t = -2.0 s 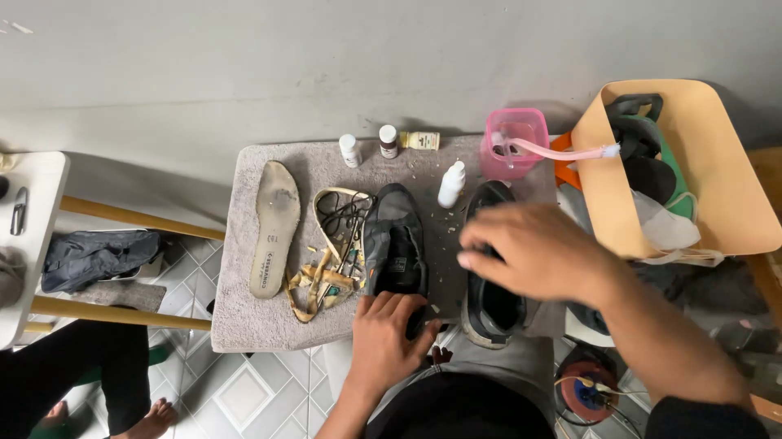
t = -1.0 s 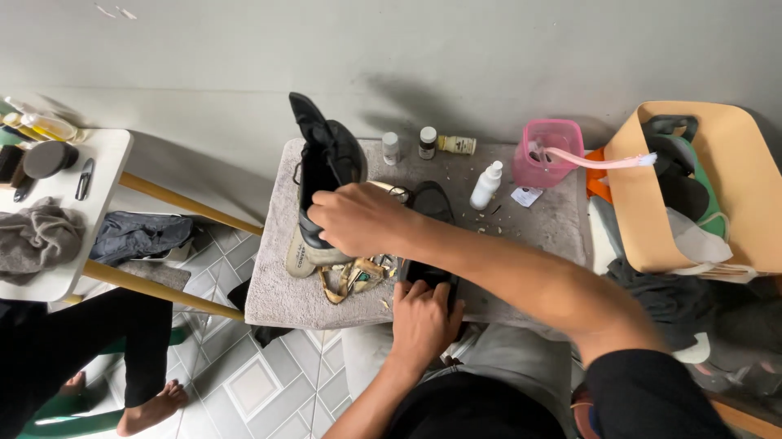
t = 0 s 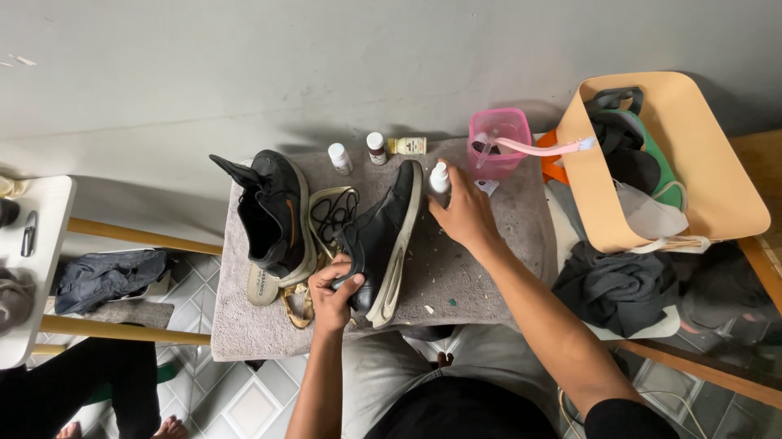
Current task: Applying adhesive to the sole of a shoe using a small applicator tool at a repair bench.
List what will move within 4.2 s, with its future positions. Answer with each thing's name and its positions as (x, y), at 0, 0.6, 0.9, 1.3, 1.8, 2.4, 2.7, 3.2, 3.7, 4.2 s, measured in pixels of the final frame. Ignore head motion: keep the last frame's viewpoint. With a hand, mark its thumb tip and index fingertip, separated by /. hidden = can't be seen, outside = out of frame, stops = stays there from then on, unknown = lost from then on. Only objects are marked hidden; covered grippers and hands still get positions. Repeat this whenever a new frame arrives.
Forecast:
black sneaker with cream sole: (384, 241) (399, 227) (398, 228) (399, 226) (405, 228) (394, 211) (397, 213) (394, 211) (385, 206) (391, 221)
white spray bottle: (440, 179) (544, 255) (535, 244) (527, 194) (519, 199) stops
pink long-handled brush: (538, 150) (538, 150) (538, 150) (538, 150) (538, 150) (535, 143) (533, 129) (532, 131) (535, 141) (535, 141)
left hand: (363, 275)/(362, 276) (364, 250)/(363, 249) (354, 248)/(355, 243) (352, 249)/(358, 242) (377, 242)/(384, 229) (373, 217)/(379, 207) (370, 221)/(376, 209) (362, 218)/(373, 206) (353, 215)/(369, 200) (357, 221)/(375, 207)
right hand: (431, 199)/(442, 164) (528, 267)/(546, 236) (543, 246)/(563, 225) (515, 200)/(532, 175) (548, 225)/(574, 190) (550, 140)/(558, 128) (537, 134)/(543, 122) (558, 149)/(572, 118) (461, 153)/(476, 140) (477, 156)/(487, 155)

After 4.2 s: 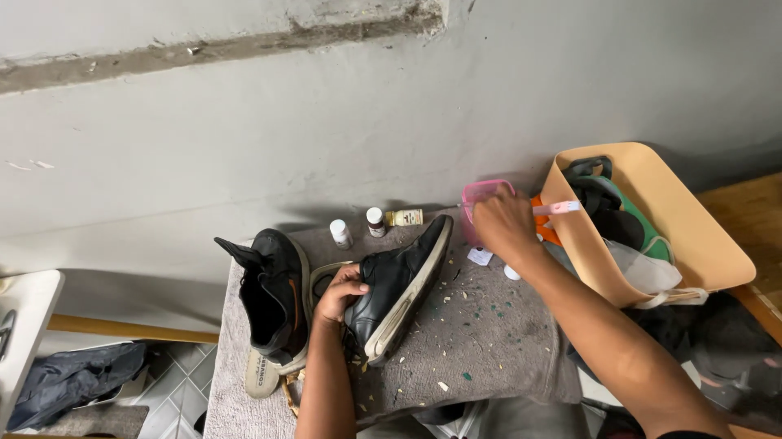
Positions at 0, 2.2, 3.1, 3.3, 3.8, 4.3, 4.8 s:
clear toothbrush: hidden hidden (496, 171) (500, 186) (500, 223) (506, 231) (452, 301)
right hand: (476, 219)/(485, 217) (693, 377)/(647, 351) (490, 174)/(491, 171) (501, 183)/(499, 179) (512, 230)/(519, 233) (520, 242)/(527, 248) (486, 306)/(487, 306)

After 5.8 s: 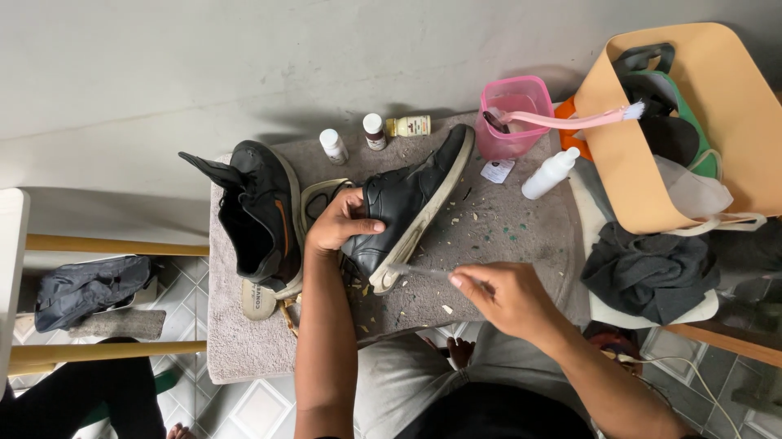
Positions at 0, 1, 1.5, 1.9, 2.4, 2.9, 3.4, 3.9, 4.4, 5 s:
white spray bottle: (550, 173) (550, 173) (550, 173) (554, 177) (688, 206) (435, 279) (433, 277) (435, 270) (444, 258) (556, 197)
clear toothbrush: (430, 272) (433, 272) (502, 125) stops
right hand: (462, 270)/(453, 268) (465, 272)/(457, 271) (574, 106)/(585, 92) (536, 184)/(586, 171) (653, 207)/(691, 180) (434, 290)/(410, 255) (435, 286)/(413, 259) (438, 281)/(417, 255) (446, 267)/(426, 239) (534, 198)/(570, 160)

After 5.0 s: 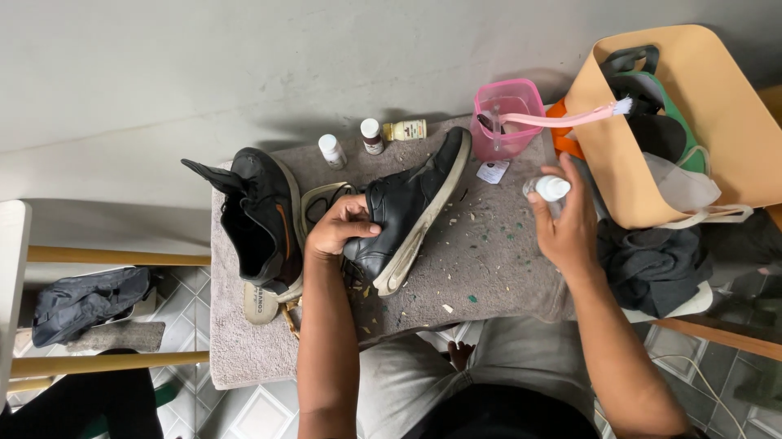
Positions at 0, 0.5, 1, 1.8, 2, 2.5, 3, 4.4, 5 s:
white spray bottle: (547, 189) (559, 172) stops
clear toothbrush: (495, 124) (495, 124) (506, 122) (488, 205) (463, 246) (444, 267) (443, 270) (431, 279) (430, 285)
right hand: (528, 194)/(561, 157) (505, 186)/(529, 148) (510, 145)/(506, 127) (520, 238)/(510, 219) (502, 258)/(492, 248) (480, 269)/(473, 262) (479, 270)/(470, 267) (469, 275)/(460, 270) (467, 284)/(462, 278)

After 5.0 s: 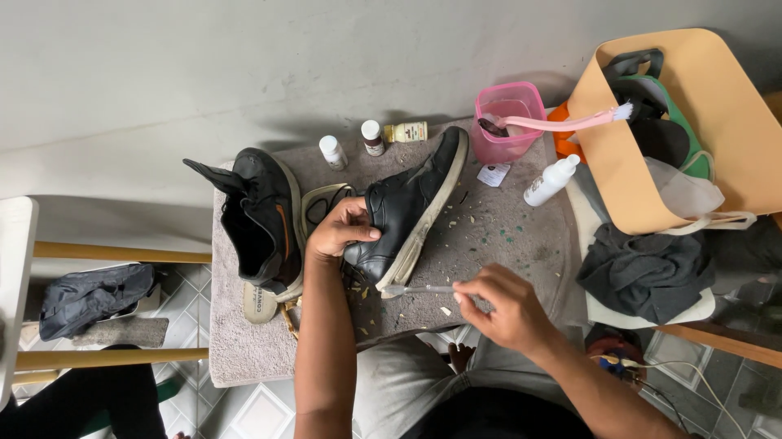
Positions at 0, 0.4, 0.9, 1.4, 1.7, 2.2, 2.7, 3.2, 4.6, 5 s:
clear toothbrush: (428, 289) (452, 248) (440, 270) (435, 280) (439, 269) (429, 285) (443, 257) (460, 236) (474, 214) (480, 208)
right hand: (465, 288)/(460, 282) (476, 272)/(473, 266) (469, 277)/(466, 270) (473, 279)/(467, 273) (473, 273)/(469, 267) (460, 284)/(456, 279) (471, 275)/(467, 268) (483, 256)/(482, 248) (498, 230)/(497, 223) (511, 219)/(511, 212)

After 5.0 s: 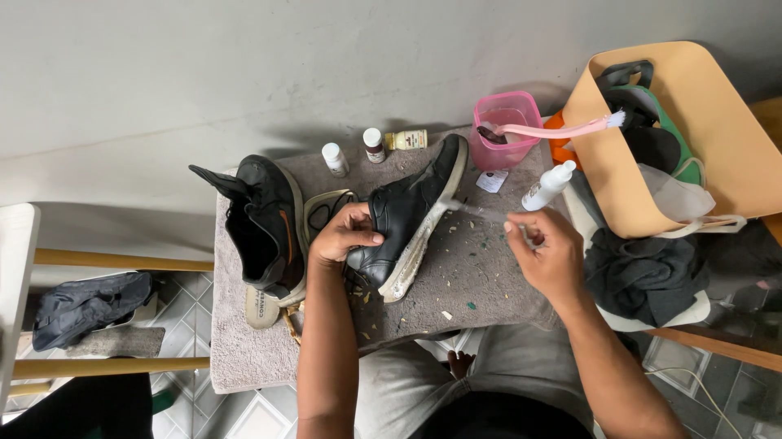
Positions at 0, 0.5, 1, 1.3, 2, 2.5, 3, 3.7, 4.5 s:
clear toothbrush: (480, 212) (476, 218) (480, 215) (482, 216) (466, 235) (456, 252) (454, 260) (446, 265) (442, 269)
left hand: (383, 238)/(395, 215) (382, 240)/(393, 216) (382, 242)/(379, 191) (383, 243)/(385, 197) (383, 242)/(391, 200) (381, 243)/(389, 199) (383, 241)/(391, 197) (384, 243)/(391, 200) (383, 243)/(388, 204)
right hand: (510, 222)/(510, 216) (506, 226)/(504, 220) (507, 228)/(507, 221) (506, 231)/(504, 223) (496, 239)/(495, 231) (485, 255)/(484, 249) (479, 269)/(476, 261) (468, 283)/(466, 276) (469, 285)/(466, 277)

